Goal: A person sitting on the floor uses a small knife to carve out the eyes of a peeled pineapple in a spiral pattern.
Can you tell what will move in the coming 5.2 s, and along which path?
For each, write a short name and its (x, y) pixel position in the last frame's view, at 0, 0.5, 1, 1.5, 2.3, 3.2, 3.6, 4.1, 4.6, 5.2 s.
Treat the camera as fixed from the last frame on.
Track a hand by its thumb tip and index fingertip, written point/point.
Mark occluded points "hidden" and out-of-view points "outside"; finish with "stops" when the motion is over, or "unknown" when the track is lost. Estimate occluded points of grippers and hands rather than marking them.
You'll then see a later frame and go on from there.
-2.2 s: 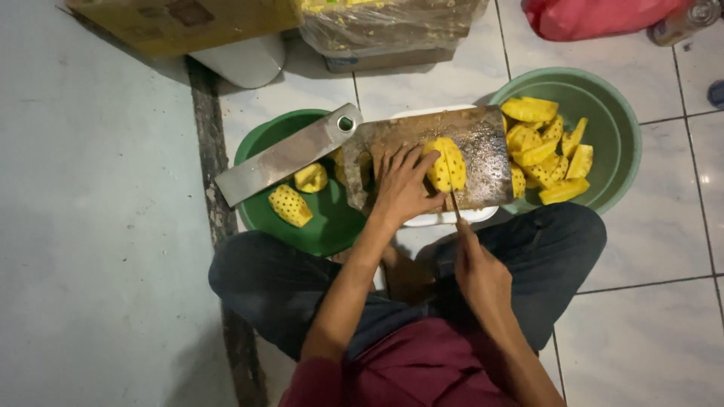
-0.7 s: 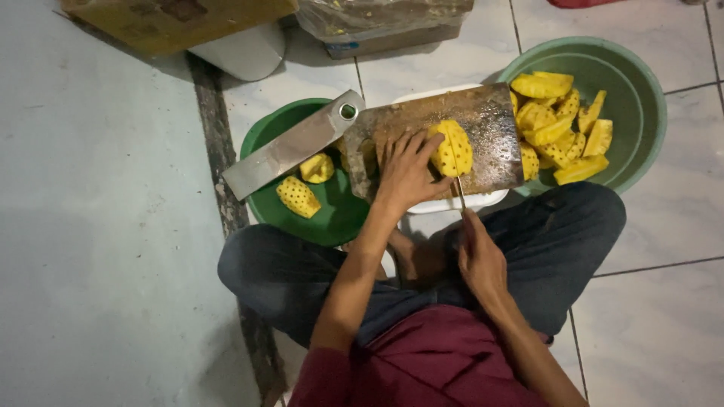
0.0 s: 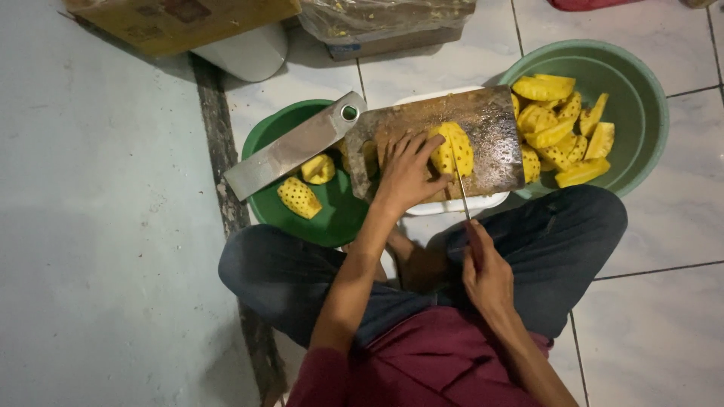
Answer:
small knife: (464, 199) (460, 181) (461, 200) (469, 206) (453, 171) (462, 209) (461, 194) (454, 173) (460, 203) (465, 202)
right hand: (469, 251)/(474, 223) (468, 231)/(467, 199) (471, 249)/(468, 222) (474, 262)/(477, 236) (463, 221)/(457, 186) (468, 257)/(468, 230) (468, 245)/(467, 221) (455, 224)/(458, 189) (466, 253)/(466, 224) (470, 253)/(472, 227)

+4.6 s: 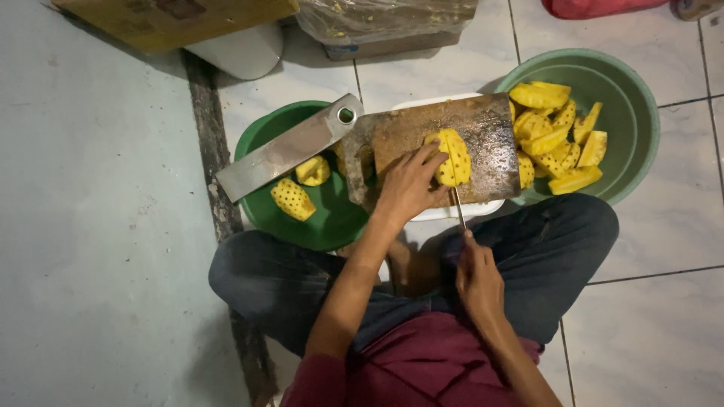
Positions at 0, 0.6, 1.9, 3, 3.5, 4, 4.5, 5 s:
small knife: (459, 210) (465, 210) (455, 183) (464, 225) (472, 211) (463, 203) (456, 188) (452, 179)
right hand: (465, 260)/(465, 232) (470, 262)/(472, 236) (460, 232)/(461, 205) (471, 282)/(475, 250) (476, 271)/(482, 240) (467, 256)/(470, 230) (461, 247)/(462, 213) (462, 229)/(457, 196)

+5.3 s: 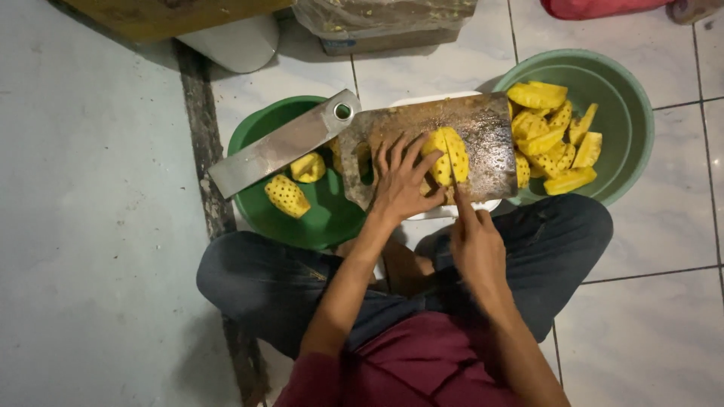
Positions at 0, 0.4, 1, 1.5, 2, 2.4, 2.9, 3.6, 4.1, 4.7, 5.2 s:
small knife: (452, 172) (452, 170) (452, 173) (455, 199) (471, 235) (456, 207) (455, 212) (457, 203) (452, 202) (447, 179) (446, 176)
right hand: (459, 224)/(455, 190) (457, 214)/(455, 183) (455, 222)/(455, 191) (463, 250)/(463, 217) (474, 292)/(481, 265) (461, 263)/(467, 238) (461, 268)/(465, 241) (462, 258)/(466, 231) (459, 257)/(460, 229) (453, 233)/(452, 201) (451, 220)/(449, 192)

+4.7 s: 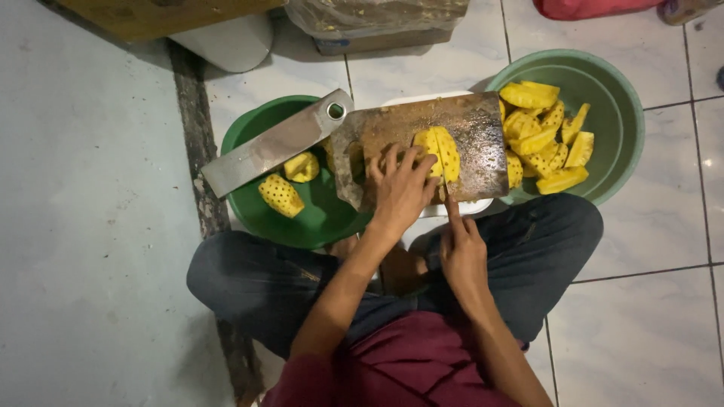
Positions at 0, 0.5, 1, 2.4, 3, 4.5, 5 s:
small knife: (443, 176) (442, 174) (445, 189) (451, 204) (446, 195) (444, 168) (447, 170)
right hand: (449, 231)/(448, 199) (447, 217)/(445, 189) (452, 245)/(451, 210) (458, 257)/(459, 232) (448, 245)/(449, 216) (450, 216)/(447, 183) (458, 220)/(451, 187)

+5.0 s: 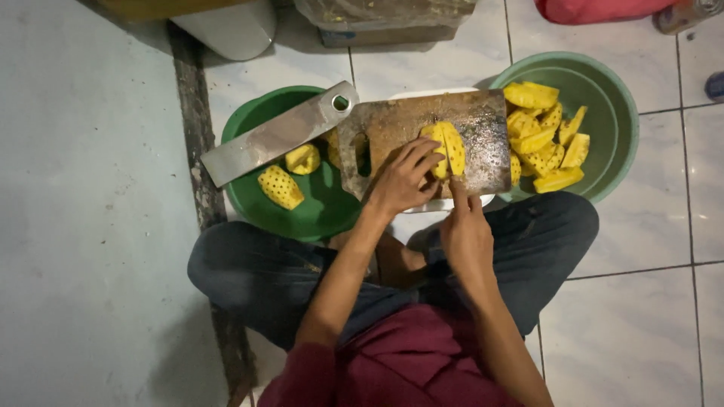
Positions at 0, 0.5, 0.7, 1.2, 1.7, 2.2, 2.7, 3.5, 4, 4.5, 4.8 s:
small knife: (449, 164) (450, 179) (451, 184) (449, 190) (451, 195) (448, 182) (461, 224) (447, 183) (461, 217) (451, 196) (454, 197)
right hand: (458, 214)/(452, 181) (457, 238)/(458, 196) (455, 234)/(453, 201) (453, 239)/(453, 204) (457, 246)/(456, 213) (450, 228)/(452, 194) (467, 283)/(470, 251) (452, 229)/(450, 194) (464, 273)/(469, 246) (457, 248)/(458, 222) (456, 249)/(459, 225)

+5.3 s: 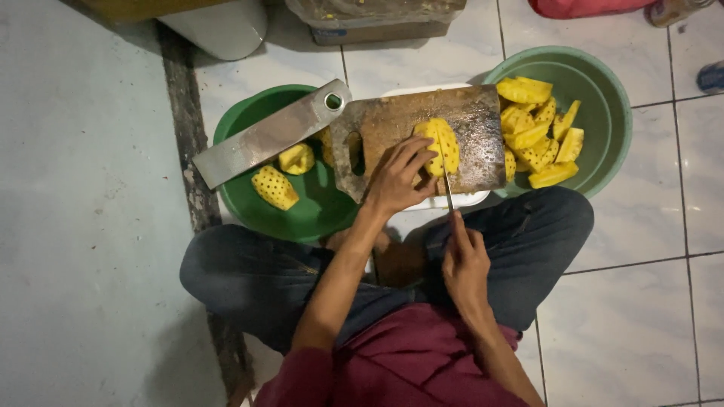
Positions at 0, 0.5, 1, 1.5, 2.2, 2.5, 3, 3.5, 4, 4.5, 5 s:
small knife: (448, 191) (448, 157) (445, 171) (449, 194) (458, 204) (454, 200) (445, 164) (451, 204) (470, 212) (451, 186) (453, 175)
right hand: (452, 242)/(455, 212) (451, 208)/(450, 177) (449, 225)/(448, 191) (453, 248)/(455, 212) (462, 263)/(466, 231) (460, 260)/(463, 228) (450, 210)/(448, 179) (457, 259)/(457, 226) (476, 274)/(484, 240) (457, 242)/(456, 209) (458, 233)/(460, 197)

